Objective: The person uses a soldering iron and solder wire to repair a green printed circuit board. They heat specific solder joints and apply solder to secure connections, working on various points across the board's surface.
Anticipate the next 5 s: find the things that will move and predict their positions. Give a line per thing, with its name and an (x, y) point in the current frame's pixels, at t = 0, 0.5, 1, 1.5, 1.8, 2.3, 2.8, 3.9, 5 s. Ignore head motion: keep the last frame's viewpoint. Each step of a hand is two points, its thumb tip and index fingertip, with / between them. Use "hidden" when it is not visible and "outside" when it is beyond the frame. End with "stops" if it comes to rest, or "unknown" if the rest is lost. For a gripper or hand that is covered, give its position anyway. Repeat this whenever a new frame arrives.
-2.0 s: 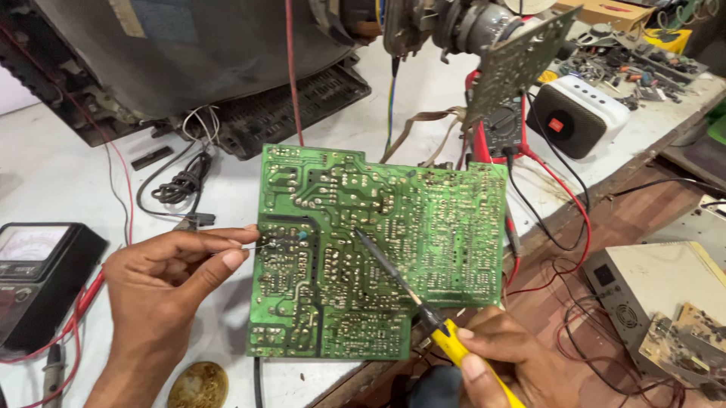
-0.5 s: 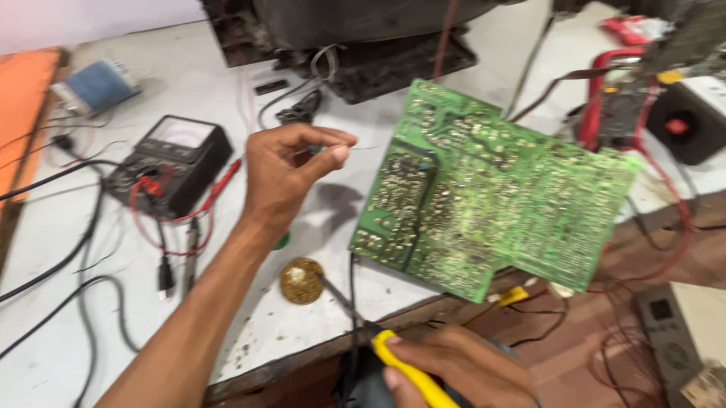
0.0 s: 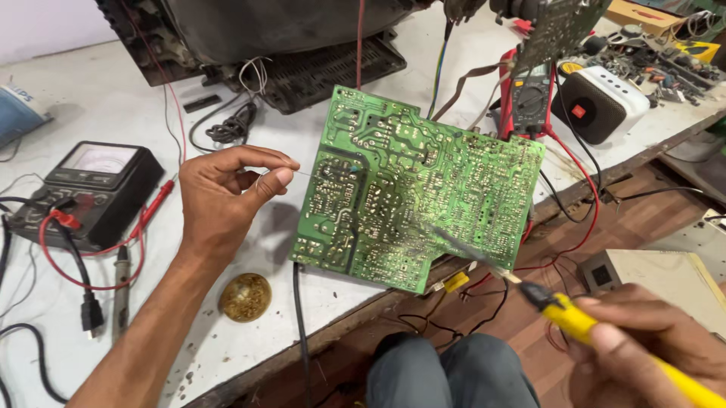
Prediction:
yellow-handled soldering iron: (538, 297) (535, 299) (518, 306) (515, 306) (512, 307) (522, 302) (514, 301) stops
thin piece of solder wire: (296, 171) (308, 171) (343, 204) (342, 205) (342, 204) (338, 199) (336, 198) (336, 198) (314, 189)
left hand: (289, 173)/(286, 166) (307, 178)/(303, 177) (340, 206)/(334, 203) (336, 206)/(330, 205) (336, 206)/(330, 205) (333, 202)/(326, 203) (331, 201)/(325, 198) (331, 201)/(324, 200) (323, 189)/(321, 188)
right hand: (609, 337)/(589, 316) (599, 330)/(592, 314) (577, 339)/(573, 320) (571, 334)/(567, 319) (566, 339)/(562, 318) (578, 336)/(573, 317) (569, 331)/(562, 315) (566, 329)/(561, 315) (562, 326)/(559, 313)

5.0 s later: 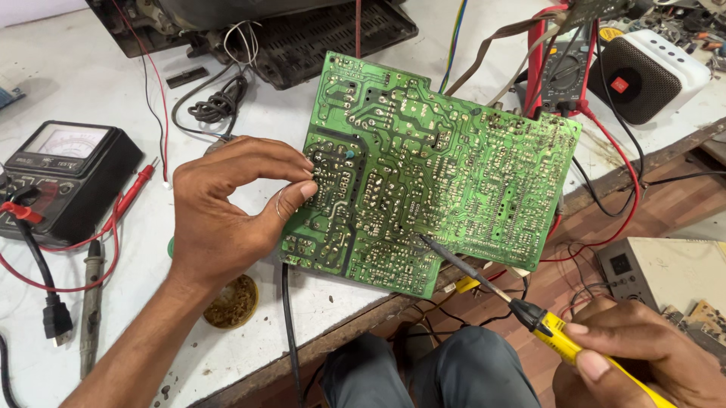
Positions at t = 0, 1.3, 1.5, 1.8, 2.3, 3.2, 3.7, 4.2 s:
yellow-handled soldering iron: (524, 313) (530, 316) (529, 316) (529, 316) (529, 321) (550, 316) (552, 321) (571, 274)
thin piece of solder wire: (297, 185) (296, 183) (296, 184) (296, 183) (294, 185) (287, 180) (279, 163) (316, 250)
left hand: (307, 185)/(305, 183) (307, 184)/(304, 182) (306, 184)/(304, 182) (306, 185)/(303, 184) (308, 186)/(303, 186) (302, 182)/(295, 185) (269, 161)/(266, 162) (317, 246)/(318, 242)
right hand: (586, 349)/(583, 333) (596, 358)/(592, 340) (595, 357)/(590, 341) (593, 358)/(590, 339) (593, 361)/(591, 343) (621, 365)/(623, 347) (625, 366)/(618, 351) (588, 327)/(531, 292)

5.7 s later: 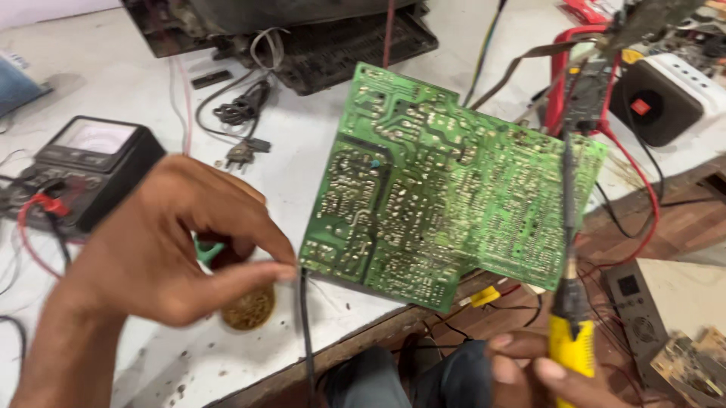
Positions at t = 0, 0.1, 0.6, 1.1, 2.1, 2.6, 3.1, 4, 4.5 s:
yellow-handled soldering iron: (571, 300) (601, 288) (615, 286) (615, 282) (556, 324) (550, 318) stops
thin piece of solder wire: (297, 270) (273, 264) (259, 252) (248, 242) (409, 232) stops
left hand: (284, 272)/(284, 272) (252, 259)/(250, 255) (239, 242)/(234, 242) (229, 238)/(225, 240) (403, 239)/(396, 237) stops
right hand: (547, 364)/(517, 334) (542, 345)/(537, 320) (558, 336)/(579, 320) (614, 366)/(634, 325) (630, 381)/(600, 339) (616, 375)/(590, 338) (614, 379)/(594, 339) (608, 372)/(589, 334) (616, 375)/(599, 335)

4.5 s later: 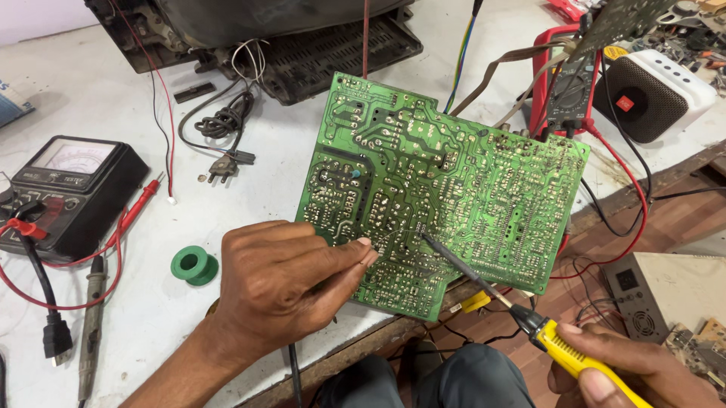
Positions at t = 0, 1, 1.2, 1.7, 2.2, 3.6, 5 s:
yellow-handled soldering iron: (525, 318) (525, 322) (524, 321) (522, 323) (523, 323) (508, 337) (512, 338)
left hand: (370, 255)/(365, 253) (370, 255)/(367, 251) (370, 256)/(365, 254) (370, 256)/(365, 255) (362, 249)/(360, 250) (363, 252)/(359, 252) (357, 245)/(354, 247)
right hand: (590, 372)/(573, 334) (588, 381)/(563, 338) (585, 381)/(560, 336) (586, 385)/(558, 335) (584, 381)/(562, 336) (554, 399)/(542, 354) outside/(540, 361)

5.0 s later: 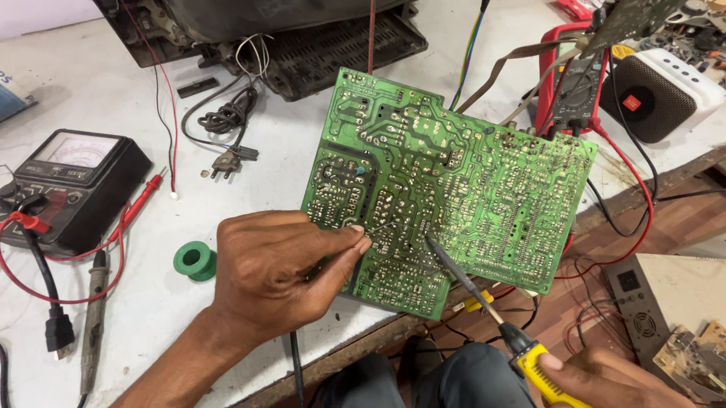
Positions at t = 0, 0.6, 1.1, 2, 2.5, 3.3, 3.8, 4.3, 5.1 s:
left hand: (360, 241)/(358, 243) (366, 243)/(362, 246) (369, 247)/(363, 247) stops
right hand: outside/(541, 360) (559, 407)/(538, 356) outside/(537, 356) outside/(541, 361) outside/(543, 358) outside/(540, 360) outside/(542, 359) outside/(531, 358) (549, 405)/(524, 366)

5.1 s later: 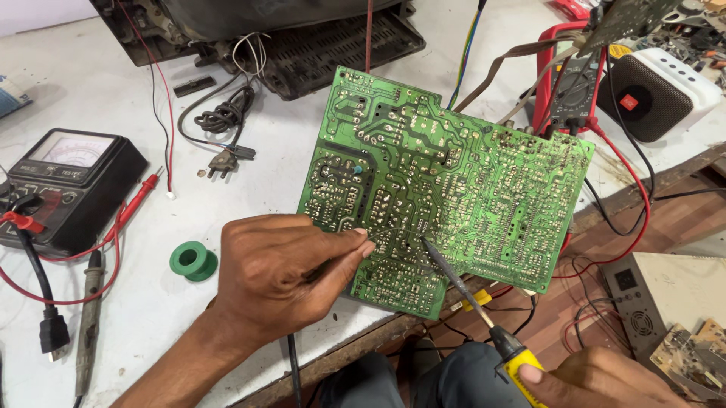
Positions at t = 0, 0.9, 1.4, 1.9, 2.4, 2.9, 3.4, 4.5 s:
yellow-handled soldering iron: (504, 342) (499, 341) (490, 342) (481, 339) (473, 341) (465, 345) (473, 342) (471, 341)
thin piece of solder wire: (374, 235) (362, 230) (354, 231) (354, 230) (355, 230) (354, 231) (357, 228) (357, 226)
left hand: (366, 248)/(363, 244) (348, 237)/(344, 238) (335, 237)/(333, 241) (335, 238)/(334, 242) (335, 237)/(334, 242) (337, 237)/(333, 243) (338, 236)/(335, 238) (343, 233)/(338, 234)
right hand: (547, 404)/(522, 365) (542, 400)/(522, 363) (532, 395)/(512, 366) (516, 393)/(501, 361) (497, 394)/(492, 376) (477, 392)/(487, 383) (489, 393)/(491, 381) (489, 390)/(483, 376)

